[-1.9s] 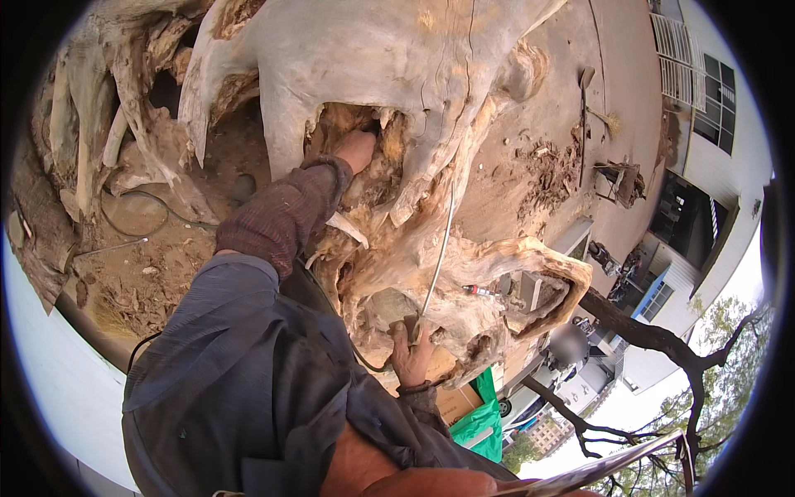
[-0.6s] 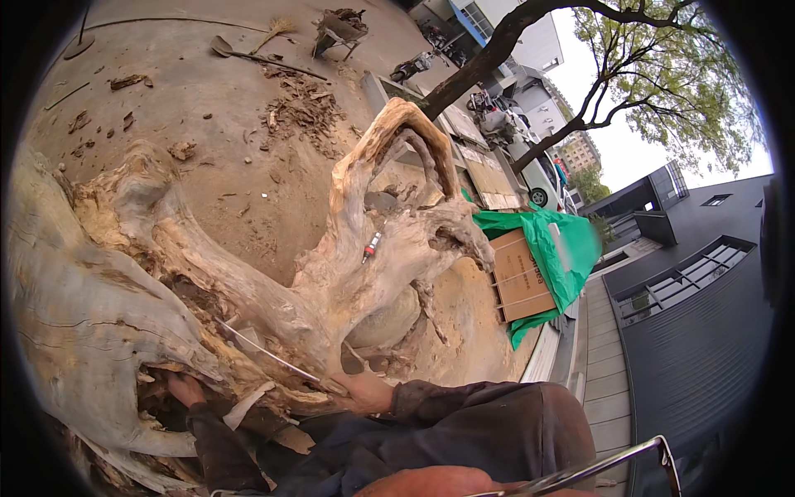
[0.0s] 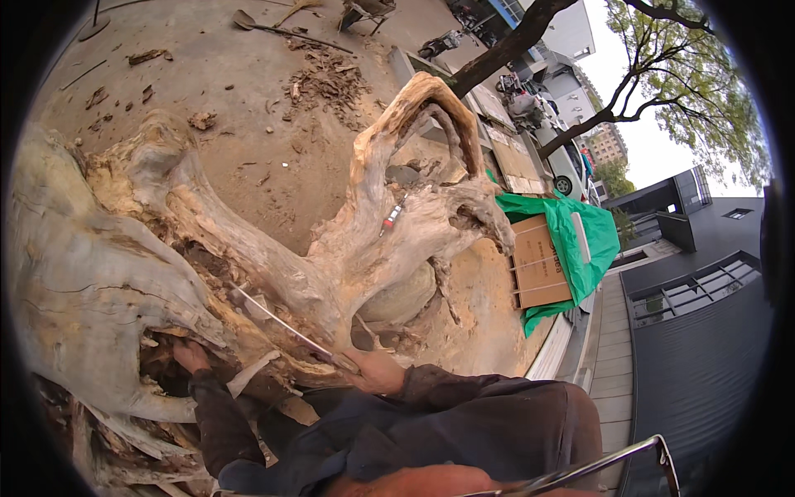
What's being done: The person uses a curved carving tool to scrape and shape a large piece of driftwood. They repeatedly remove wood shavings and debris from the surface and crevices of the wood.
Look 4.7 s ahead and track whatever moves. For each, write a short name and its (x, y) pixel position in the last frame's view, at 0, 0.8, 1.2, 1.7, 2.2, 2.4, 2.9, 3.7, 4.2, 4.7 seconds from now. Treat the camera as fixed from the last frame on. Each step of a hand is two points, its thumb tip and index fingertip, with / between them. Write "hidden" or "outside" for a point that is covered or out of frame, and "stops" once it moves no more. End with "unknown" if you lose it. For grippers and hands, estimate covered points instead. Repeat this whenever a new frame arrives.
long curved metal tool with hose: (302, 337) (296, 349) (287, 347) (249, 365) (225, 351) (225, 355) (220, 357) (226, 341) (227, 345) (230, 352)
left hand: (186, 340)/(179, 331) (196, 330)/(194, 330) (208, 353)/(198, 345) (301, 409)/(303, 399) (311, 406)/(317, 385) (308, 408)/(319, 390) (298, 417)/(298, 395) (288, 427)/(292, 408) (277, 496)/(270, 489) outside
right hand: (343, 376)/(337, 350) (343, 380)/(333, 363) (332, 376)/(322, 362) (288, 391)/(287, 374) (250, 376)/(263, 356) (246, 381)/(265, 359) (249, 388)/(256, 370) (245, 368)/(264, 356) (240, 371)/(259, 353) (251, 380)/(262, 358)

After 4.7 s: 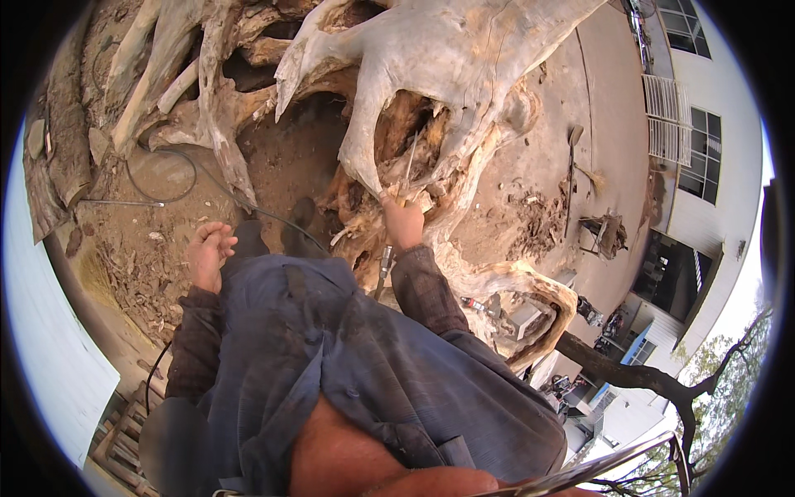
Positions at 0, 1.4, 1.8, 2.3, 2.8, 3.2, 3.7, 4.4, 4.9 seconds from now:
long curved metal tool with hose: (406, 180) (374, 261) (408, 231) (350, 280) (377, 310) (390, 316) (428, 300) (457, 337) (471, 348)
left hand: (217, 233)/(221, 225) (174, 234)/(178, 227) (174, 211)/(179, 206) (168, 224)/(174, 220) (181, 178)/(188, 176) (187, 176)/(194, 173) (199, 168)/(203, 169) (213, 156)/(223, 152) (226, 157)/(224, 161)
right hand: (384, 198)/(395, 209) (351, 287)/(362, 295) (379, 255)/(387, 262) (329, 309)/(341, 314) (356, 316)/(346, 324) (373, 319)/(357, 329) (415, 299)/(406, 313) (446, 332)/(438, 337) (462, 340)/(452, 346)

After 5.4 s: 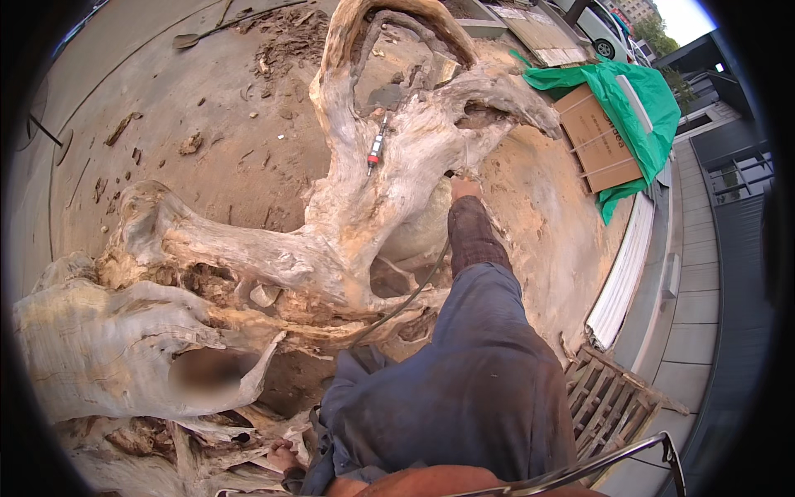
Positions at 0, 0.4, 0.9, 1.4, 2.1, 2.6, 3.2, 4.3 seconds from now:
long curved metal tool with hose: (467, 166) (474, 228) (469, 288) (483, 317) (493, 291) (485, 281) (479, 298) (446, 354)
left hand: (282, 444)/(280, 439) (280, 439)/(279, 432) (251, 428)/(248, 425) (266, 448)/(266, 445) (267, 446)/(264, 443) (261, 455)/(261, 453) (269, 450)/(270, 450) (275, 450)/(277, 449)
right hand: (454, 178)/(463, 187) (455, 245)/(465, 250) (458, 301)/(464, 309) (469, 330)/(472, 336) (485, 303)/(489, 304) (474, 287)/(480, 288) (472, 310)/(477, 319) (443, 370)/(452, 376)

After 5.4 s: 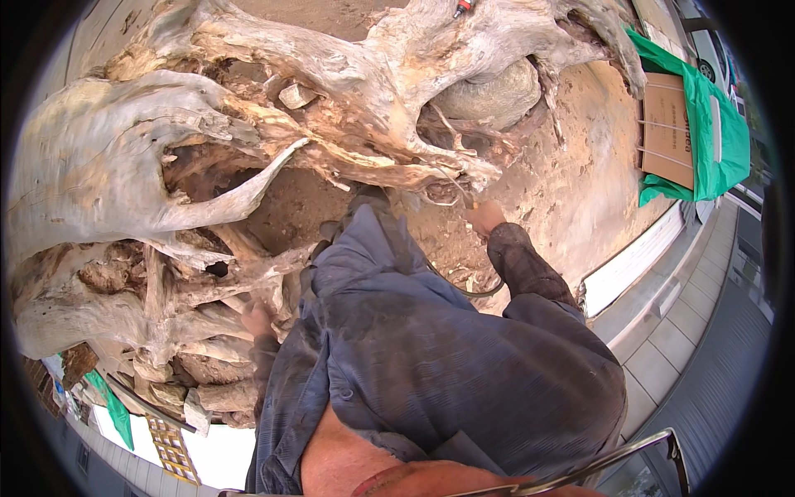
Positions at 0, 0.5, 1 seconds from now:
long curved metal tool with hose: (466, 195) (454, 189) (439, 185)
right hand: (464, 212)/(476, 220) (452, 203)/(466, 204) (440, 199)/(455, 199)

